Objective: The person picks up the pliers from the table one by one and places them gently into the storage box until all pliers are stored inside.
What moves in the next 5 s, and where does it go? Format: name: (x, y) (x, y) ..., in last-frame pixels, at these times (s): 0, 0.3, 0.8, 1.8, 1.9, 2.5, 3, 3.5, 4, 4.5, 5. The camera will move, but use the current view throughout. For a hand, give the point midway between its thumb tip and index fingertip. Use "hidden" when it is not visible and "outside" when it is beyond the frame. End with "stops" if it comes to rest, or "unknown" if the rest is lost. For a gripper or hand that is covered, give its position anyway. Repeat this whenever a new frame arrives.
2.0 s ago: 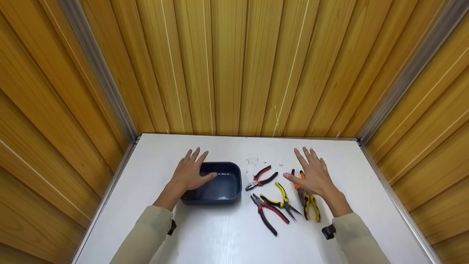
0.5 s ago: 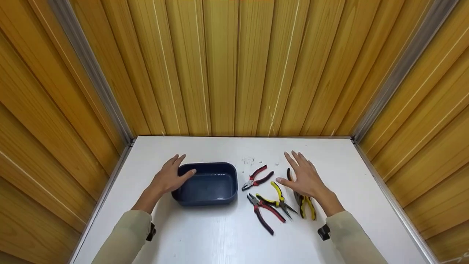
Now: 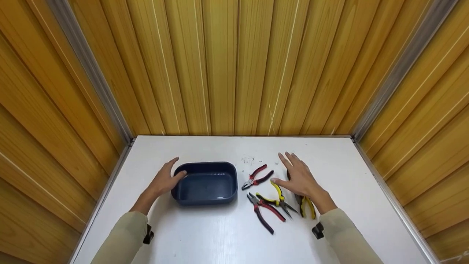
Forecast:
left hand: (185, 167) (181, 172) (179, 179) stops
right hand: (280, 169) (277, 170) (272, 172) (264, 178) (263, 178) (259, 181) (258, 181) (261, 180) (262, 184) stops

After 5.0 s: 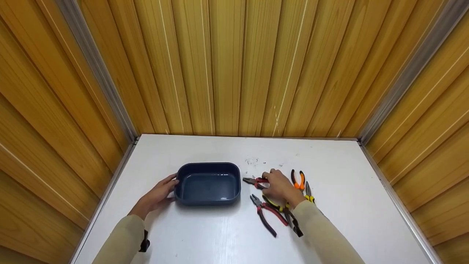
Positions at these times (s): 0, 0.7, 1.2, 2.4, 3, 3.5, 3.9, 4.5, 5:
red and black combination pliers: (258, 182) (258, 183) (258, 182) (258, 181) (257, 176) (251, 171) (245, 172) (236, 175) (227, 176)
right hand: (267, 187) (267, 187) (267, 187) (267, 188) (265, 181) (261, 176) (255, 177) (246, 179) (238, 180)

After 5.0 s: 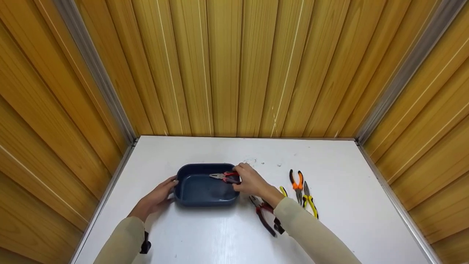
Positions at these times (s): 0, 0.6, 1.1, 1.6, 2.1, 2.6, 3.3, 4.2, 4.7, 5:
red and black combination pliers: (226, 177) (217, 180) (213, 181) (210, 184) (208, 187) (208, 188) (209, 192) stops
right hand: (236, 180) (228, 183) (224, 184) (221, 186) (219, 189) (219, 191) (220, 193) (219, 190) (225, 189) (229, 189)

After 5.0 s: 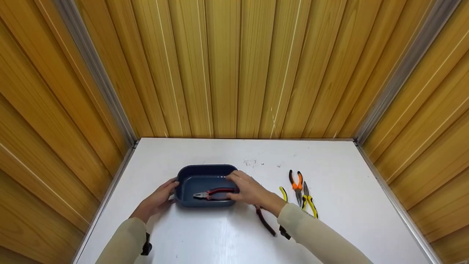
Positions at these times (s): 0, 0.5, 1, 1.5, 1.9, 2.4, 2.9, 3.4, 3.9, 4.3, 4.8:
right hand: (229, 189) (236, 189) (244, 192) (250, 195) (255, 199) (259, 203) (263, 208) (265, 211) (263, 214) (261, 219) (263, 218)

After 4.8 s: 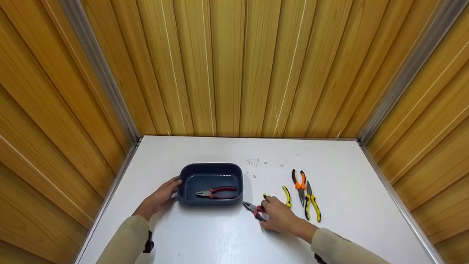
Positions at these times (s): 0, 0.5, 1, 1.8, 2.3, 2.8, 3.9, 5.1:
red and black combination pliers: (259, 212) (259, 212) (261, 209) (262, 192) (261, 187) (258, 186) (252, 184) (241, 183)
right hand: (265, 217) (267, 218) (269, 215) (269, 197) (267, 191) (264, 191) (259, 188) (247, 187)

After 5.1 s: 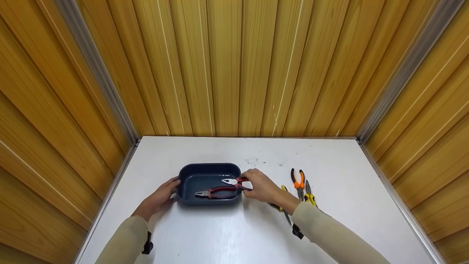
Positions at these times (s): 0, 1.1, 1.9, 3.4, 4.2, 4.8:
red and black combination pliers: (240, 183) (231, 184) (226, 184) (220, 188) (214, 187) (212, 186)
right hand: (246, 187) (237, 186) (232, 187) (226, 191) (219, 190) (217, 189)

